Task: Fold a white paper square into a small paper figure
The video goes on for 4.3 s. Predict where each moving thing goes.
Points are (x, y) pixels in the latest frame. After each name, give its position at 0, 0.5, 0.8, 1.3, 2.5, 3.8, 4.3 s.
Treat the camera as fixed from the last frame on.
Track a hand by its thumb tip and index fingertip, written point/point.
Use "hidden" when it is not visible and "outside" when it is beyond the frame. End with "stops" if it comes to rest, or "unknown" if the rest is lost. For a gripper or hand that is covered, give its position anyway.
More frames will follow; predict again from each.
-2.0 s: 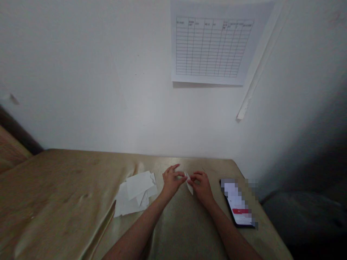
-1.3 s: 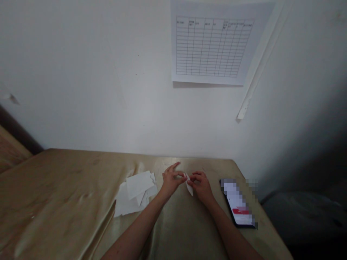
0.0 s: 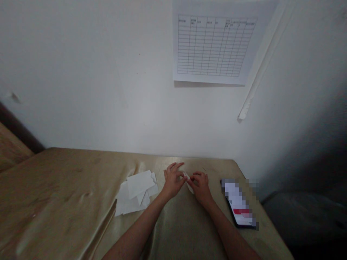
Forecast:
left hand: (186, 178)/(186, 179) (186, 177)/(186, 177) (186, 176)/(186, 176) (184, 174)/(184, 173) (185, 185)/(184, 185) (190, 199)/(189, 184) (190, 194)/(190, 188)
right hand: (187, 180)/(188, 181) (188, 179)/(190, 182) (188, 180)/(189, 181) (188, 181)/(188, 181) (189, 185)/(188, 184) (195, 187)/(192, 185) (195, 187)/(191, 185)

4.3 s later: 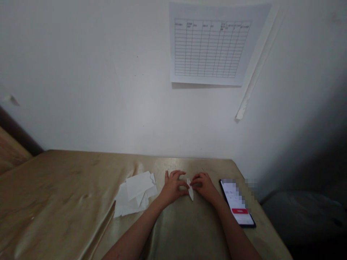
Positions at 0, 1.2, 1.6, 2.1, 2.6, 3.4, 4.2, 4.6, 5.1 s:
left hand: (189, 195)/(189, 189) (187, 184)/(187, 184) (186, 188)/(186, 186) (186, 187)/(186, 185) (186, 186)/(185, 186) (186, 186)/(187, 184) (186, 187)/(187, 178) (187, 187)/(188, 177) (186, 186)/(188, 173)
right hand: (194, 187)/(190, 185) (190, 186)/(189, 187) (191, 184)/(189, 184) (191, 183)/(189, 184) (190, 184)/(189, 185) (190, 184)/(189, 183) (190, 184)/(189, 181) (190, 185)/(189, 179) (191, 183)/(192, 176)

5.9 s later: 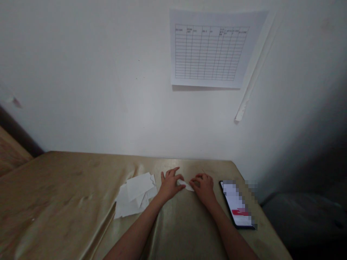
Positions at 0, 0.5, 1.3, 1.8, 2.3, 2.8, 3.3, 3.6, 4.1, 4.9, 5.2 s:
small folded white paper: (186, 186) (186, 183) (188, 178) (186, 183) (187, 189) (186, 188) (186, 188) (186, 186) (186, 182) stops
right hand: (191, 182)/(191, 181) (190, 184)/(189, 185) (195, 181)/(193, 182) (190, 186)/(188, 188) (192, 186)/(186, 187) (193, 187)/(186, 187) (190, 188)/(186, 188) (190, 188)/(187, 189) (189, 185)/(187, 186) stops

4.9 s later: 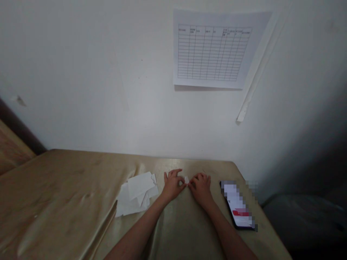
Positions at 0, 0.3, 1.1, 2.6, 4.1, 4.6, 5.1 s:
left hand: (185, 186)/(185, 185) (185, 185)/(184, 184) (185, 185)/(185, 182) (185, 185)/(186, 176) (185, 180)/(186, 176) (187, 182)/(188, 179) (187, 185)/(188, 182)

